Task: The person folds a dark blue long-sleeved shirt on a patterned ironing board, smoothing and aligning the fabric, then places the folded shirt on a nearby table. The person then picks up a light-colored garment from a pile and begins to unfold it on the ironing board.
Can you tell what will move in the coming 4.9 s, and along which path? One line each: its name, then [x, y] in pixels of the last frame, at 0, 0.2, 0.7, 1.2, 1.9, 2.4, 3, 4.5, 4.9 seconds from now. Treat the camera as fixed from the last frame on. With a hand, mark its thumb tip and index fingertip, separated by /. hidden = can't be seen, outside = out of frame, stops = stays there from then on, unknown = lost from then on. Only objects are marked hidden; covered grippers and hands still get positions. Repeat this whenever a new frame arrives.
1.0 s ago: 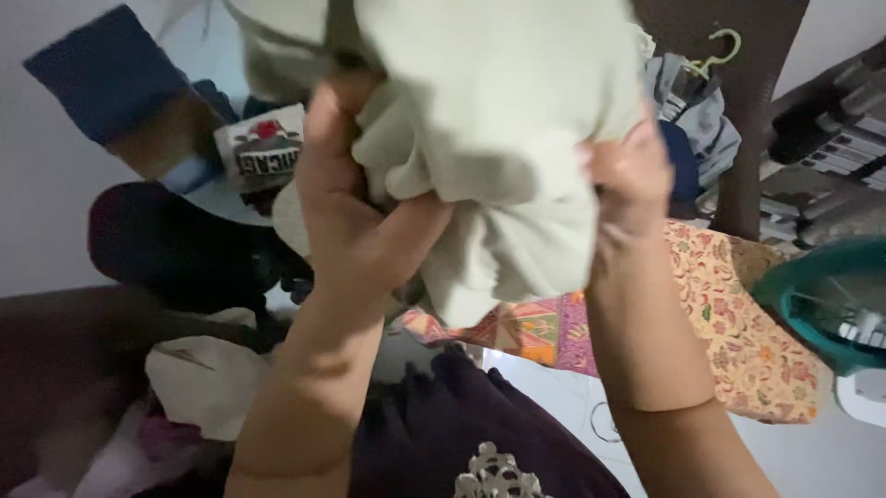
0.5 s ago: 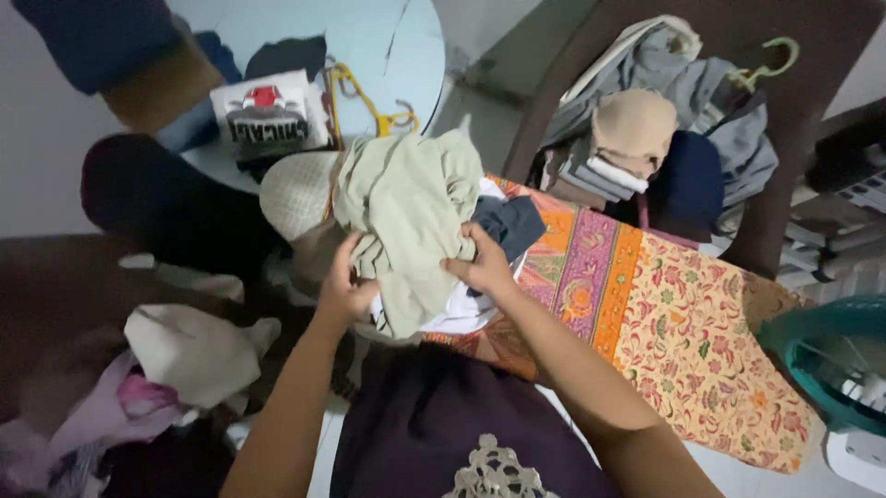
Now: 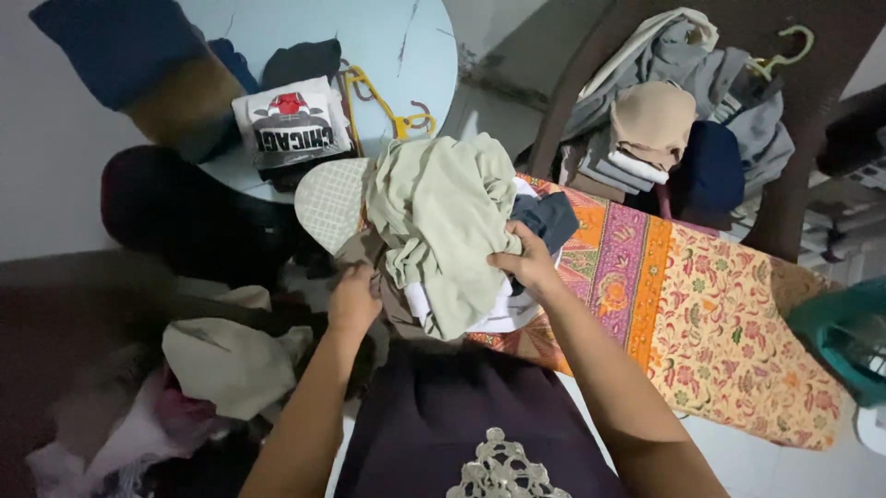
pale green garment: [443, 228] [445, 225] [465, 227] [458, 212] [479, 224] [676, 255] [618, 291] [875, 253] [671, 292]
bundle of dark grey, white and brown clothes: [505, 284] [504, 271] [390, 261] [390, 261] [406, 243] [467, 217] stops
left hand: [373, 295]/[370, 274] [370, 256]/[371, 242] [400, 179]/[401, 144] [392, 219]/[384, 173] [411, 204]/[435, 165] [553, 186]/[581, 175] [601, 236]/[598, 227] [664, 216]/[699, 179] [545, 291]/[538, 292]
right hand: [486, 259]/[498, 239] [489, 268]/[496, 240] [508, 298]/[514, 237] [474, 265]/[508, 218] [512, 249]/[508, 242] [819, 271]/[791, 235] [709, 277]/[712, 270] outside [737, 370]/[720, 358]

